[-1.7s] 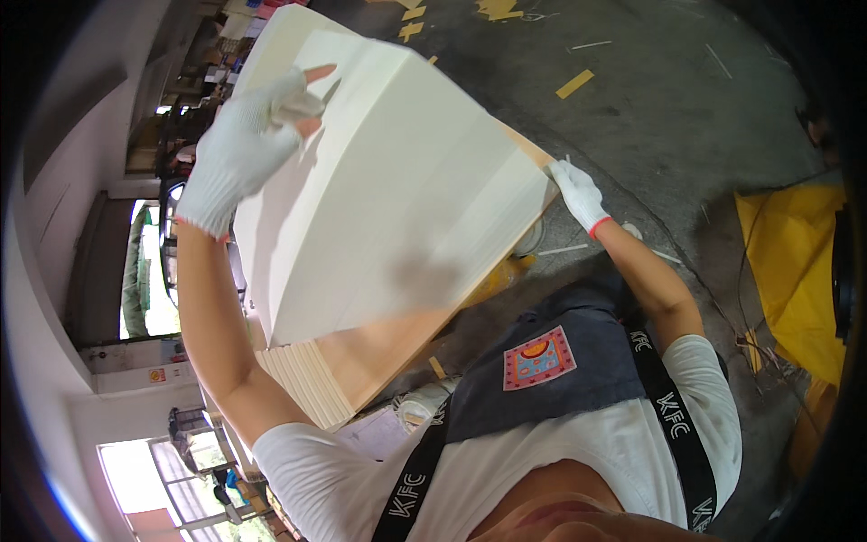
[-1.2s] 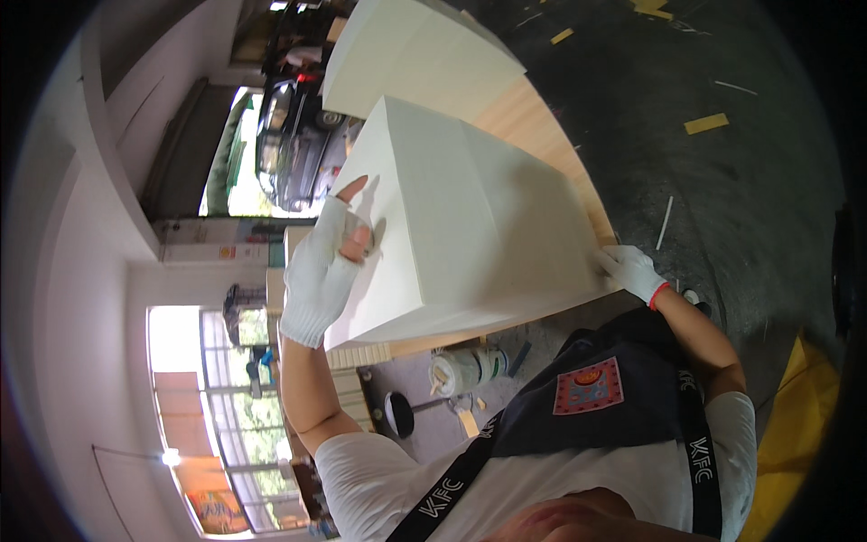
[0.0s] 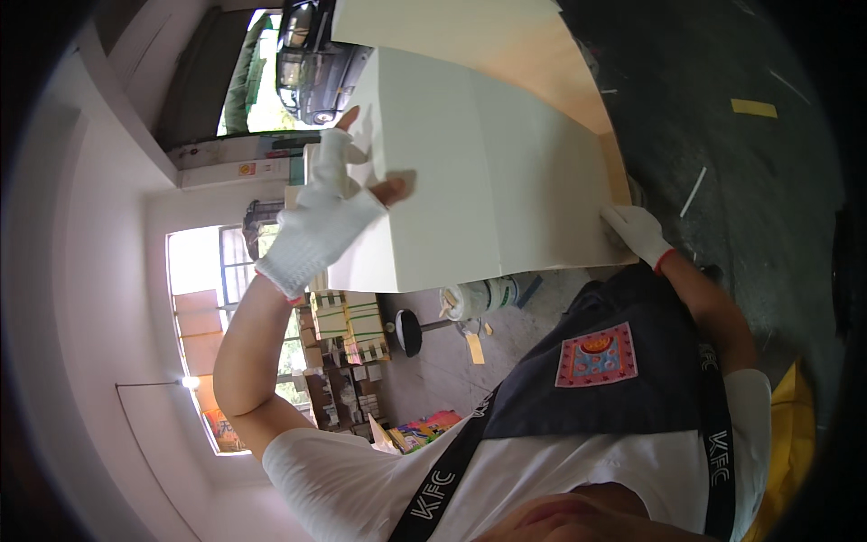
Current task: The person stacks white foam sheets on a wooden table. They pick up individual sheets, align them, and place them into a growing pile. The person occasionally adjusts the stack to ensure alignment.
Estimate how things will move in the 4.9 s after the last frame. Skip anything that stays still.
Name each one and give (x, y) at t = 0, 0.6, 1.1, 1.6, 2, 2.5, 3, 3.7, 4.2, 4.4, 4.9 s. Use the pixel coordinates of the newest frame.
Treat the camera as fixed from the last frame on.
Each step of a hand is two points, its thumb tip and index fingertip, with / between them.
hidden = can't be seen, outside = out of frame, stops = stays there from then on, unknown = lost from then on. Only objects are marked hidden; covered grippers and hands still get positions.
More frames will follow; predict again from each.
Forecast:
left hand: (407, 189)/(353, 130) (389, 199)/(338, 132) (414, 222)/(350, 132) (403, 225)/(350, 139) (403, 225)/(351, 138) (394, 227)/(343, 140) (406, 227)/(346, 136) (381, 106)/(350, 76) (414, 125)/(363, 89) (410, 139)/(366, 115) (374, 150)/(359, 128)
right hand: (605, 210)/(608, 224) (605, 212)/(609, 232) (605, 211)/(609, 232) (605, 212)/(610, 234) (605, 213)/(609, 234) (604, 211)/(609, 233) (604, 212)/(611, 234) (618, 206)/(616, 222) (576, 141)/(577, 142) (573, 148)/(573, 159) (593, 162)/(595, 174)

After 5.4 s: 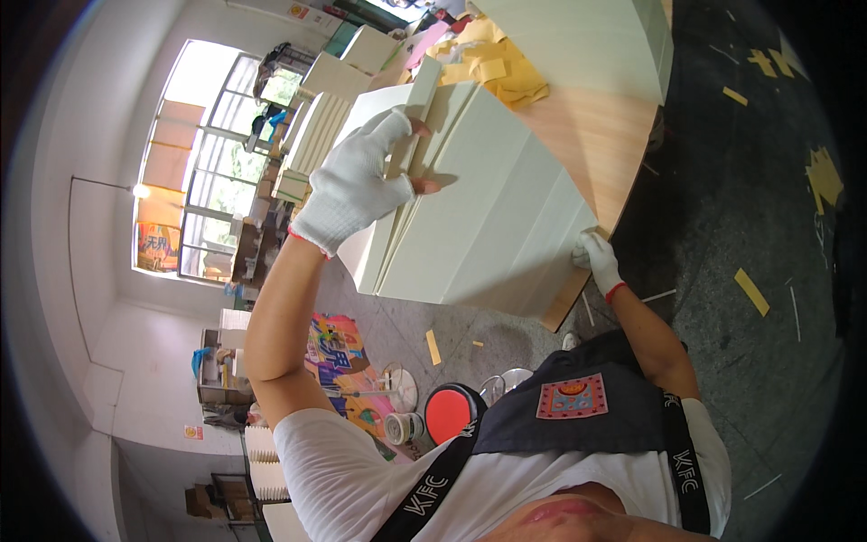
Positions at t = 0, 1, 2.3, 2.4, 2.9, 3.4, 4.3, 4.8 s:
bundle of white sheets: (379, 169) (375, 167) (374, 172) (374, 170) (373, 169) (373, 169) (355, 181) (339, 180)
left hand: (433, 190)/(421, 131) (429, 182)/(417, 134) (429, 187)/(423, 135) (424, 187)/(423, 131) (423, 186)/(421, 132) (420, 185)/(423, 132) (360, 258)/(332, 147) (363, 200)/(355, 169)
right hand: (584, 234)/(578, 242) (583, 234)/(578, 243) (583, 234)/(577, 241) (583, 234)/(577, 241) (582, 235)/(579, 241) (583, 234)/(578, 241) (423, 245)/(404, 180) (427, 226)/(429, 168)

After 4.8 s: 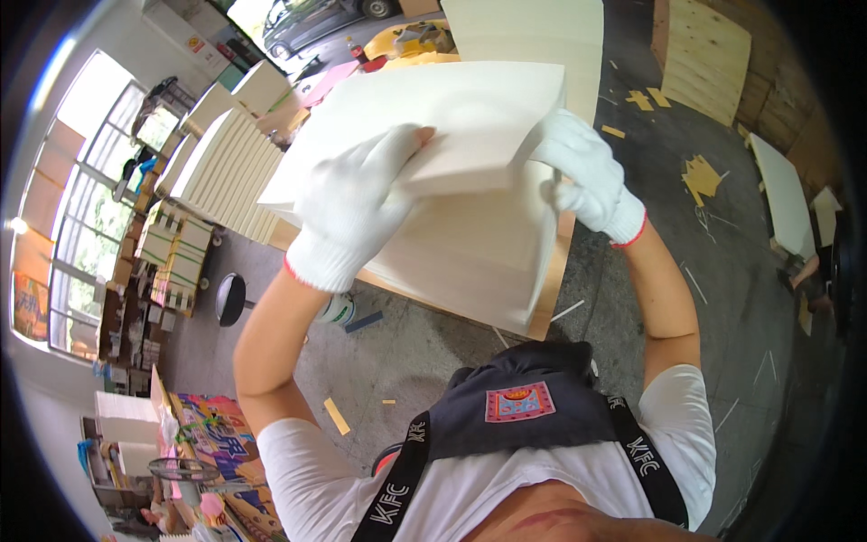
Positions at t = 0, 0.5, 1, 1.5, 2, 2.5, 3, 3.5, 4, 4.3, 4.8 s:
bundle of white sheets: (413, 125) (198, 142) (213, 148) (180, 191) (254, 200) (333, 219) (380, 273) stops
yellow paper slip: (442, 129) (442, 129) (442, 129) (442, 129) (442, 129) (442, 129) (442, 129) (533, 129) (590, 165) (616, 185) (616, 185)
left hand: (409, 172)/(417, 125) (148, 80)/(159, 70) (187, 110)/(195, 100) (194, 168)/(205, 152) (262, 205)/(255, 188) (329, 242)/(319, 235) (307, 176)/(299, 158) (481, 137)/(510, 122) (504, 104)/(492, 83) (513, 159)/(490, 84) (491, 133)/(489, 87)
right hand: (537, 194)/(513, 140) (557, 176)/(522, 144) (327, 251)/(330, 166) (264, 253)/(254, 208) (318, 240)/(333, 225) (359, 258)/(381, 249) (325, 310)/(334, 299) (388, 348)/(397, 319) (526, 361)/(520, 329) (541, 343)/(529, 314) (534, 338)/(522, 312)

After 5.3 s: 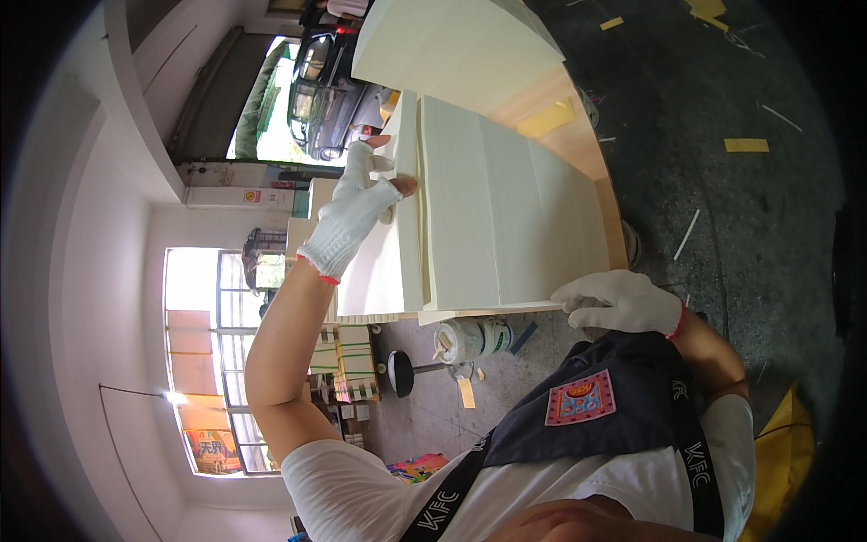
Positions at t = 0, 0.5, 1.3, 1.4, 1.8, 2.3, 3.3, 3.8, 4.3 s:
left hand: (411, 182)/(388, 143) (408, 183)/(390, 142) (430, 192)/(402, 172) (429, 195)/(404, 169) (408, 192)/(397, 171) (385, 194)/(401, 151) (411, 187)/(401, 171) (408, 191)/(401, 170) (424, 194)/(408, 168)
right hand: (576, 322)/(562, 300) (574, 324)/(561, 303) (577, 326)/(564, 306) (578, 326)/(565, 307) (580, 325)/(568, 306) (546, 269)/(527, 247) (477, 268)/(460, 226) stops

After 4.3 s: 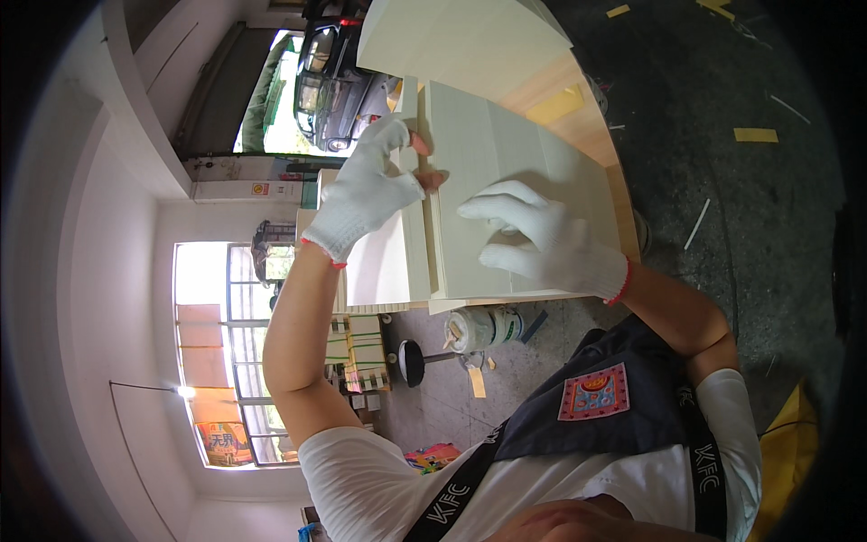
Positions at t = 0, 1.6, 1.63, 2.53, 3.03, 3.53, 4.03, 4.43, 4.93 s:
bundle of white sheets: (393, 210) (387, 208) (387, 207) (340, 201) (307, 205) (335, 223) (372, 260) (451, 253) (442, 262)
yellow paper slip: hidden (439, 258) (439, 258) (323, 142) (357, 196) stops
left hand: (433, 181)/(417, 155) (406, 264)/(371, 235) (402, 260)/(370, 232) (289, 223)/(284, 207) (246, 264)/(243, 252) (292, 279)/(291, 262) (357, 282)/(336, 272) (446, 282)/(435, 270) (445, 312)/(438, 295)
right hand: (489, 258)/(470, 214) (365, 130)/(403, 149) (360, 131)/(401, 149) (405, 293)/(374, 266) (381, 323)/(352, 294) (380, 300)/(347, 280) (408, 279)/(407, 261) (454, 277)/(474, 254) (480, 301)/(465, 282)

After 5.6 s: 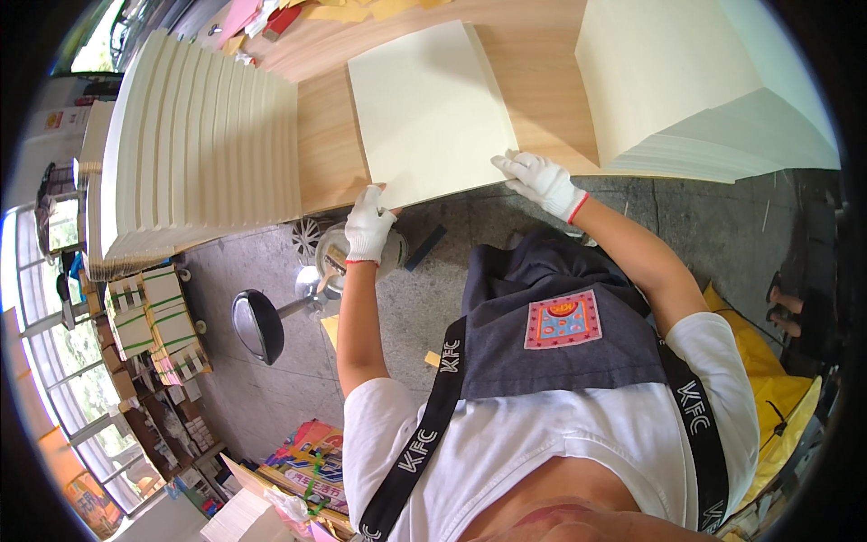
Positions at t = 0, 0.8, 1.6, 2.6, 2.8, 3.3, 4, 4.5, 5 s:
bundle of white sheets: (429, 115) (436, 112) (779, 187) stops
left hand: (395, 208)/(381, 187) (417, 193)/(434, 192) (588, 223)/(613, 163) unknown
right hand: (511, 184)/(495, 159) (519, 174)/(528, 177) (567, 195)/(559, 184) (789, 242)/(783, 223) (787, 235)/(777, 219) (780, 217)/(773, 200) (776, 212)/(768, 196) stops

